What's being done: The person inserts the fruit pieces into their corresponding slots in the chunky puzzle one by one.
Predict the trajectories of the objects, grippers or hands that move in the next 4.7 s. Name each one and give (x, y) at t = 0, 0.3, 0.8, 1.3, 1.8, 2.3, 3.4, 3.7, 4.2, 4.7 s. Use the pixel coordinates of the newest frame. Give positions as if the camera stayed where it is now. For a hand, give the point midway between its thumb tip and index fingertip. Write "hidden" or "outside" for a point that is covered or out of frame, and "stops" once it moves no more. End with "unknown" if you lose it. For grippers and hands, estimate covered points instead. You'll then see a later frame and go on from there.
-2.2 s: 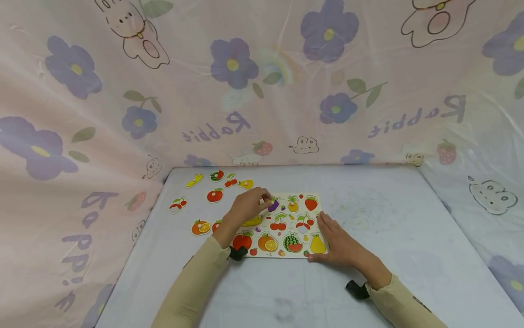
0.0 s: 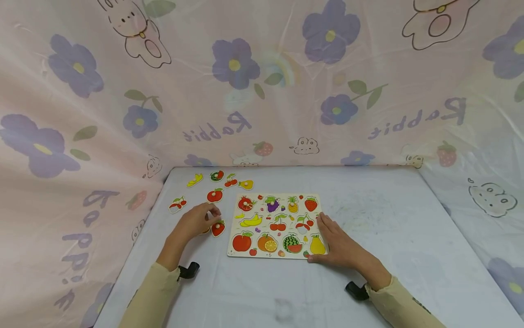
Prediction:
red strawberry puzzle piece: (218, 229) (218, 229) (219, 228) (219, 228) (219, 227) (222, 225) (242, 216) (247, 214) (258, 209) (266, 205)
left hand: (221, 221) (219, 226) (219, 229) (219, 229) (220, 229) (223, 226) (244, 217) (249, 214) (260, 210) (268, 206)

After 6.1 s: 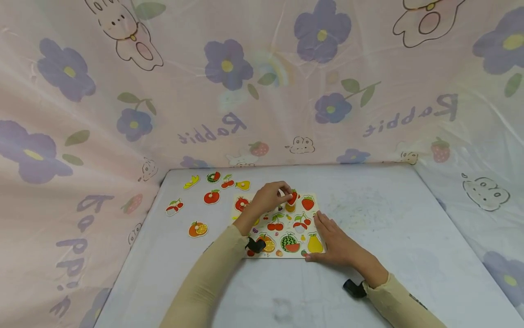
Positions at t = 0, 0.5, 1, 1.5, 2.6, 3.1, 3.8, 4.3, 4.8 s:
red strawberry puzzle piece: (292, 197) (300, 198) (307, 200) stops
left hand: (294, 197) (303, 197) (309, 199) (312, 200) (312, 202) (312, 201) (302, 198) (276, 194) (252, 189)

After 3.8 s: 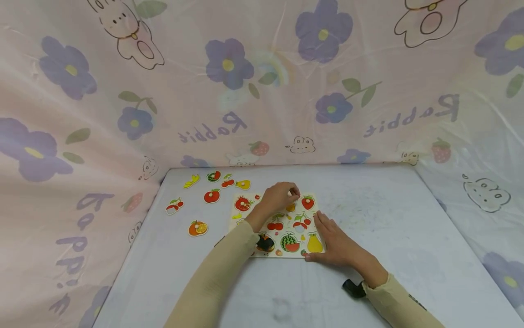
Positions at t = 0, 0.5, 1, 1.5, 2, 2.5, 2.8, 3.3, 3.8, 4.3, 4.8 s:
yellow banana puzzle piece: (192, 181) (192, 181) (192, 181) (192, 181) (192, 181) (192, 181) (192, 181) (193, 179) (195, 182) (197, 183) (205, 183)
left hand: (302, 198) (276, 193) (252, 189) (228, 185) (207, 182) (193, 180) (191, 180) (192, 182) (193, 184) (194, 185) (203, 186)

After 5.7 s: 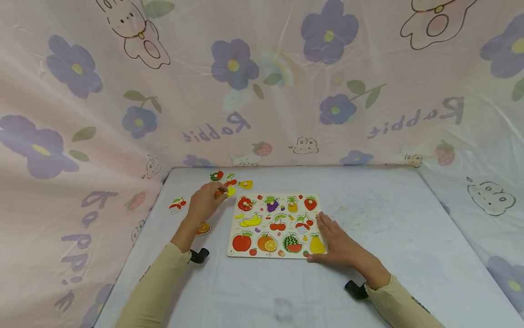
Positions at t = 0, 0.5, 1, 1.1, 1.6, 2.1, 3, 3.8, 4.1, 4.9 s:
yellow banana puzzle piece: (230, 192) (241, 201) (246, 207) (247, 208) (250, 215) (254, 217) (256, 220) (256, 220) stops
left hand: (228, 195) (238, 204) (244, 211) (245, 213) (248, 217) (252, 221) (254, 224) (254, 224) (254, 224) (248, 215)

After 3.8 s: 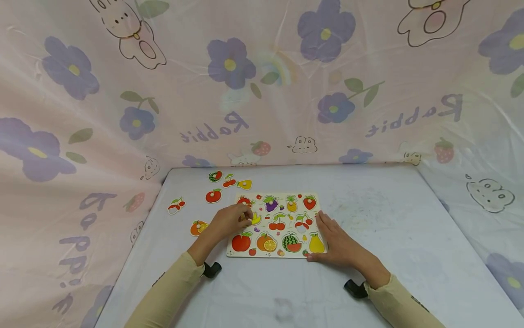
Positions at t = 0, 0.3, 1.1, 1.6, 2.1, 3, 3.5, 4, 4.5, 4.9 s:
red cherries puzzle piece: (229, 180) (229, 180) (229, 180) (229, 180) (229, 180) (229, 180) (231, 181) (231, 185) (232, 185) (239, 188)
left hand: (253, 224) (253, 224) (247, 215) (236, 198) (230, 190) (229, 181) (230, 183) (229, 185) (232, 185) (240, 187)

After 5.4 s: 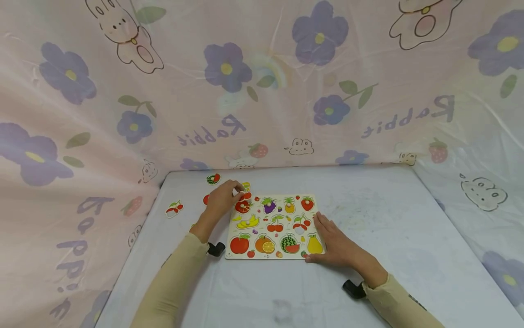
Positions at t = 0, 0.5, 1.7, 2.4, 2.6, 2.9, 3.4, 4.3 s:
red cherries puzzle piece: (245, 194) (252, 199) (269, 212) (274, 219) (275, 221) stops
left hand: (246, 194) (252, 200) (271, 212) (276, 219) (276, 220) stops

